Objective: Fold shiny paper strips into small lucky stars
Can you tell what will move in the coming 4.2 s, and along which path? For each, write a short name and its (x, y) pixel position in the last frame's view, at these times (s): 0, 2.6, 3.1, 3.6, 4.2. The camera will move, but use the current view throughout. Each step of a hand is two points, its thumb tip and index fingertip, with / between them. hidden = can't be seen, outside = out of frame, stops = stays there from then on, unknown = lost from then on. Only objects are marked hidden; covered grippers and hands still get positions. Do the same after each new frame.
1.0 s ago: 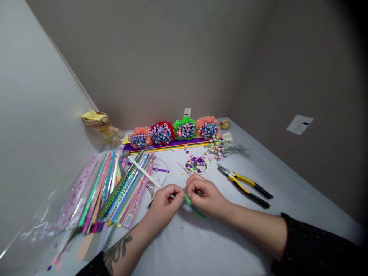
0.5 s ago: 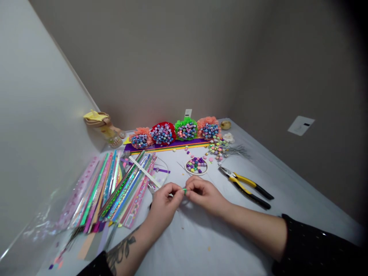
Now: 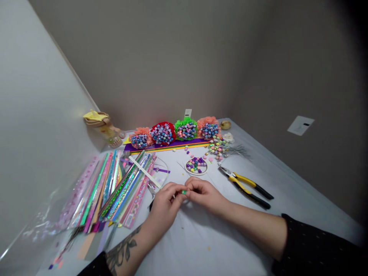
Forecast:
green paper strip: (185, 192) (190, 199) stops
left hand: (184, 194)/(188, 193) (185, 197)/(186, 201) (184, 195)/(184, 199) stops

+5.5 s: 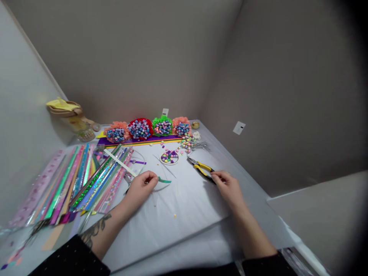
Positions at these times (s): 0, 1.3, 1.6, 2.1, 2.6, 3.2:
yellow and black pliers: (202, 169) (200, 168) (210, 166) (230, 155) (230, 155) (221, 158)
right hand: (213, 175)/(211, 176) (206, 176)/(202, 173) (218, 170)/(216, 173) (241, 166)/(238, 170) (240, 165)/(239, 170) (224, 171)/(222, 168)

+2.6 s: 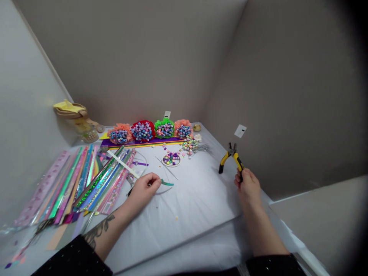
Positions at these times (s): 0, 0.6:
yellow and black pliers: (232, 157) (223, 160)
right hand: (242, 168)/(240, 172) (225, 174)/(224, 171)

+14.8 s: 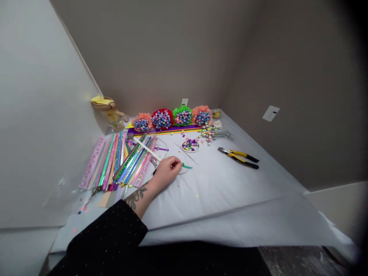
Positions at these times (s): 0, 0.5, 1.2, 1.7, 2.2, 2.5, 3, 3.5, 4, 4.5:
green paper strip: (185, 166) (186, 165) (180, 160) (180, 158) (180, 158) (180, 157) (181, 157) (181, 158) (181, 157) (182, 164)
left hand: (180, 164)/(182, 166) (180, 164)/(182, 166) (177, 159)/(177, 163) (176, 156)/(176, 161) (179, 157)/(178, 162) (177, 157)/(177, 162) (179, 159)/(179, 164) (178, 158)/(179, 162) (180, 158)/(181, 160) (178, 159)/(178, 164)

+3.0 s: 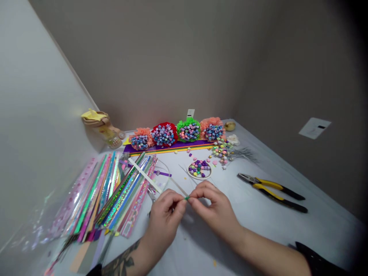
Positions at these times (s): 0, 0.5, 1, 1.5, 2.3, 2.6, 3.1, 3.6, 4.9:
green paper strip: (187, 198) (187, 198) (188, 196) (189, 206) (188, 201) (188, 201) (187, 200) (185, 194) (187, 198)
left hand: (184, 201)/(185, 209) (184, 198)/(185, 203) (186, 199)/(188, 199) (184, 199)/(183, 207) (184, 201)/(190, 200) (184, 201)/(188, 202) (186, 202)/(186, 207) (180, 196)/(179, 204) (185, 200)/(184, 206)

